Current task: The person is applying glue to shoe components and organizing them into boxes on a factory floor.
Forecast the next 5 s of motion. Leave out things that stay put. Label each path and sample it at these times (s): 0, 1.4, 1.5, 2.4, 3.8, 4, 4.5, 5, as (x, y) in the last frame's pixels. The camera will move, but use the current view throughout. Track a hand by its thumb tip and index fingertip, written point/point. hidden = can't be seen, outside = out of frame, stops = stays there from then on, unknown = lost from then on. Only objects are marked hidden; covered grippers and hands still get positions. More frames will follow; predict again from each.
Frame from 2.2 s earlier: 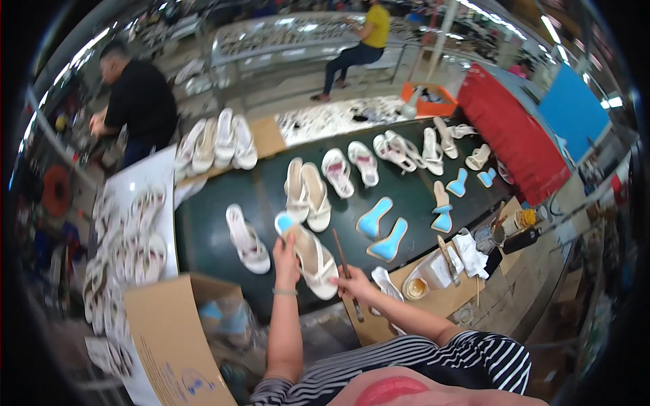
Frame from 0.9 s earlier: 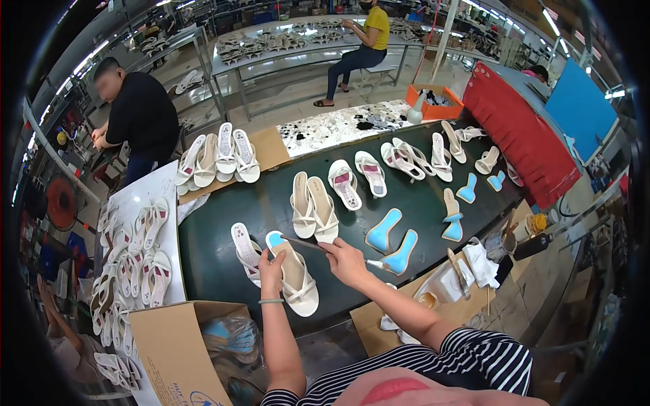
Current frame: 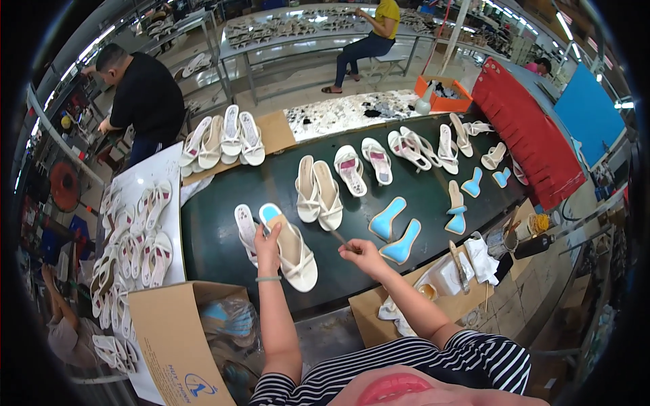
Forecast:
long-handled glue brush: (345, 244) (315, 160) (308, 156) (362, 183) (344, 262) (332, 256) stops
white sandal with beige insole and blue heel patch: (290, 249) (290, 146) (287, 136) (287, 127) stops
left hand: (278, 226)/(271, 221) (271, 249)/(248, 250) (271, 250)/(249, 250) (268, 251)/(250, 250) (215, 174)/(212, 170) (213, 150)/(209, 142) (215, 123)/(218, 111) (216, 121)/(221, 111)
right hand: (342, 254)/(341, 250) (302, 157)/(303, 158) (297, 148)/(298, 148) (353, 154)/(335, 162) (339, 246)/(329, 260) (325, 242)/(316, 254) (339, 243)/(325, 252) (339, 244)/(327, 251)

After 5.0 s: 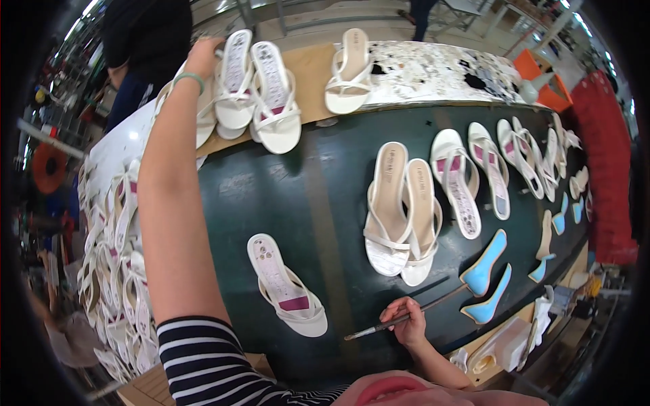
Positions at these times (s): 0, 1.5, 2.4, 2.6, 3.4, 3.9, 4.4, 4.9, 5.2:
long-handled glue brush: (404, 316) (409, 309) (406, 308) (405, 307) (490, 385) (539, 401) (515, 384) (515, 365) (523, 374)
white sandal with magenta patch: (284, 285) (284, 285) (284, 285) (284, 285) (284, 285) (295, 278) (270, 269) (330, 399) outside
left hand: (216, 54)/(225, 38) (217, 102)/(218, 74) (349, 60)/(352, 57) (327, 94)/(323, 84) (316, 356)/(308, 348) (296, 266)/(303, 245) (261, 257)/(263, 251) outside/(346, 383) outside
right hand: (413, 299)/(392, 306) (416, 291)/(395, 298) (409, 290)/(388, 298) (410, 291)/(389, 299) (505, 370)/(485, 380) (537, 398)/(536, 394) (504, 381)/(504, 377) (499, 367)/(498, 364) (513, 375)/(510, 372)

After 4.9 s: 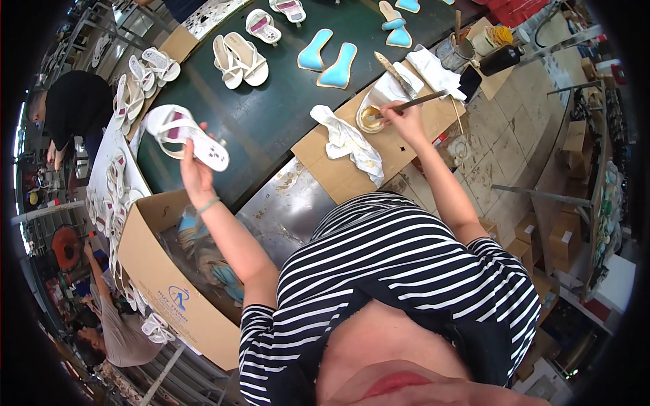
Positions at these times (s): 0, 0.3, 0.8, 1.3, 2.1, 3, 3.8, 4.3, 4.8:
long-handled glue brush: (408, 105) (418, 103) (408, 116) (318, 144) (286, 173) (291, 178) (285, 188) (280, 169) (270, 155)
white sandal with magenta patch: (187, 137) (214, 166) (222, 152) (244, 145) (227, 158) (215, 161) (203, 165) (198, 159) (197, 164)
left hand: (189, 140)/(191, 124) (192, 182)/(214, 150) (202, 168)/(219, 141) (223, 161)/(227, 130) (209, 175)/(223, 139) (203, 179)/(207, 147) (207, 185)/(196, 158) (200, 172)/(191, 144) (196, 177)/(193, 142)
right hand: (385, 111)/(384, 110) (396, 105)/(394, 106) (406, 109)/(399, 114) (273, 149)/(260, 144) (237, 167)/(218, 164) (244, 155)/(229, 153) (239, 169)/(227, 160) (229, 154)/(213, 149) (221, 154)/(210, 146)

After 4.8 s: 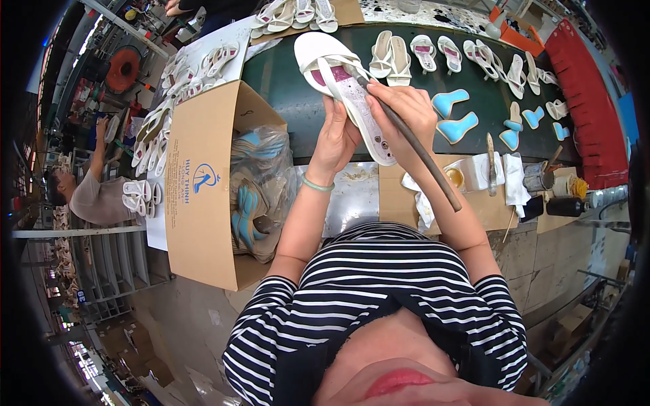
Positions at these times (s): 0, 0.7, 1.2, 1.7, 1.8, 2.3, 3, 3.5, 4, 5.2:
long-handled glue brush: (406, 132) (408, 125) (440, 90) (452, 86) (451, 85) (455, 112) (405, 138) (395, 149) (382, 160) (478, 185)
white sandal with magenta patch: (343, 93) (353, 102) (363, 109) (361, 112) (359, 111) (351, 107) (347, 101) (339, 98) (325, 92) (331, 117)
left hand: (333, 101)/(345, 80) (338, 105)/(351, 84) (343, 114)/(352, 86) (341, 121)/(350, 90) (340, 121)/(350, 90) (336, 118)/(339, 89) (336, 105)/(340, 81) (329, 108)/(343, 84) (331, 116)/(324, 86) (309, 114)/(331, 106)
right hand: (373, 102)/(374, 89) (365, 103)/(365, 88) (386, 85)/(381, 74) (393, 91)/(389, 84) (394, 91)/(390, 87) (403, 113)/(401, 109) (372, 113)/(371, 103) (368, 110)/(373, 99) (358, 115)/(366, 106) (463, 179)/(463, 180)

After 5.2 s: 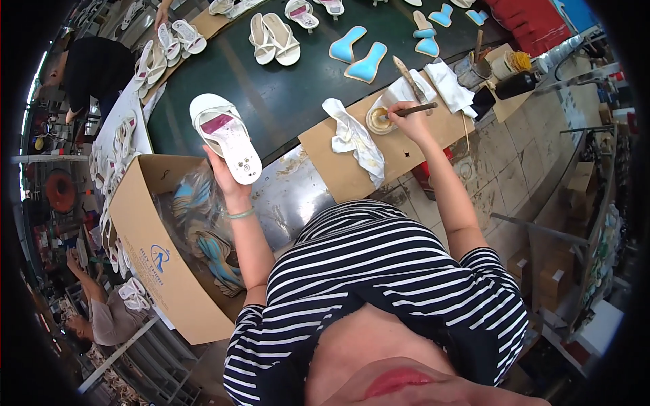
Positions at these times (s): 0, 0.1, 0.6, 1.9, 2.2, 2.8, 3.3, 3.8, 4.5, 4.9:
long-handled glue brush: (408, 111) (415, 108) (433, 114) (337, 92) (337, 113) (326, 131) (258, 116) (236, 135) (267, 106) (287, 94)
white sandal with magenta patch: (224, 137) (226, 139) (230, 124) (240, 114) (236, 117) (239, 118) (255, 145) (276, 148) (285, 149) (287, 152)
left hand: (204, 148)/(220, 127) (205, 151)/(222, 129) (206, 144)/(227, 116) (200, 129)/(233, 93) (193, 129)/(229, 90) (198, 120)/(240, 90) (219, 110)/(263, 94) (245, 111)/(278, 95) (252, 117)/(286, 104) (249, 114)/(289, 119)
right hand: (389, 114)/(390, 114) (394, 113)/(393, 113) (414, 111)/(409, 112) (303, 104)/(293, 101) (305, 127)/(295, 125) (296, 162)/(289, 157) (259, 158)/(249, 167) (248, 161)/(236, 179) (281, 135)/(265, 153) (297, 122)/(279, 142)

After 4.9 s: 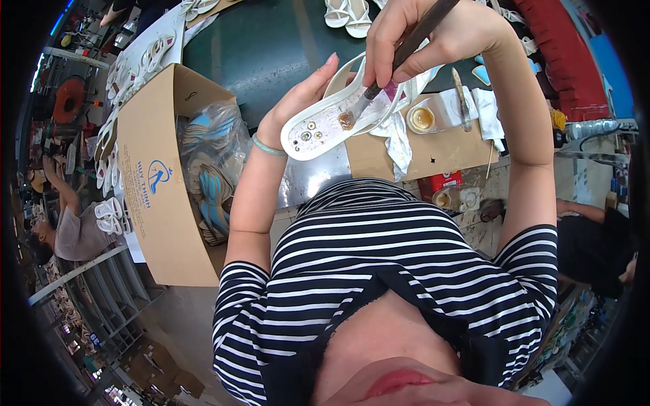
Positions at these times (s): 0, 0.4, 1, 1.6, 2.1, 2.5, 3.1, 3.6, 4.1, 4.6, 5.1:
long-handled glue brush: (408, 47) (434, 50) (473, 58) (436, 128) (474, 45) (458, 85) (377, 29) (341, 11) (339, 12) outside outside
white sandal with magenta patch: (350, 108) (355, 115) (360, 124) (351, 85) (312, 84) (279, 93) (265, 74) (265, 77) (265, 73) (255, 53) (257, 56)
white sandal with beige insole: (357, 14) (357, 14) (357, 14) (357, 14) (357, 14) (357, 14) (357, 14) (358, 12) (350, 5) (342, 8) (342, 8)
left hand: (330, 56)/(364, 78) (332, 61)/(369, 86) (345, 67)/(382, 94) (323, 56)/(368, 68) (279, 85)/(314, 74) (262, 96)/(283, 87) (242, 85)/(266, 80) (245, 98)/(261, 94) (250, 82)/(273, 77) (235, 65)/(262, 57) (241, 76)/(258, 66)
right hand: (403, 75)/(381, 85) (422, 82)/(407, 90) (440, 97)/(425, 104) (398, 106)/(396, 97) (485, 50)/(472, 38) (469, 73)/(455, 77) (363, 16)/(357, 20) (345, 19)/(343, 18) (343, 24)/(343, 23) outside outside

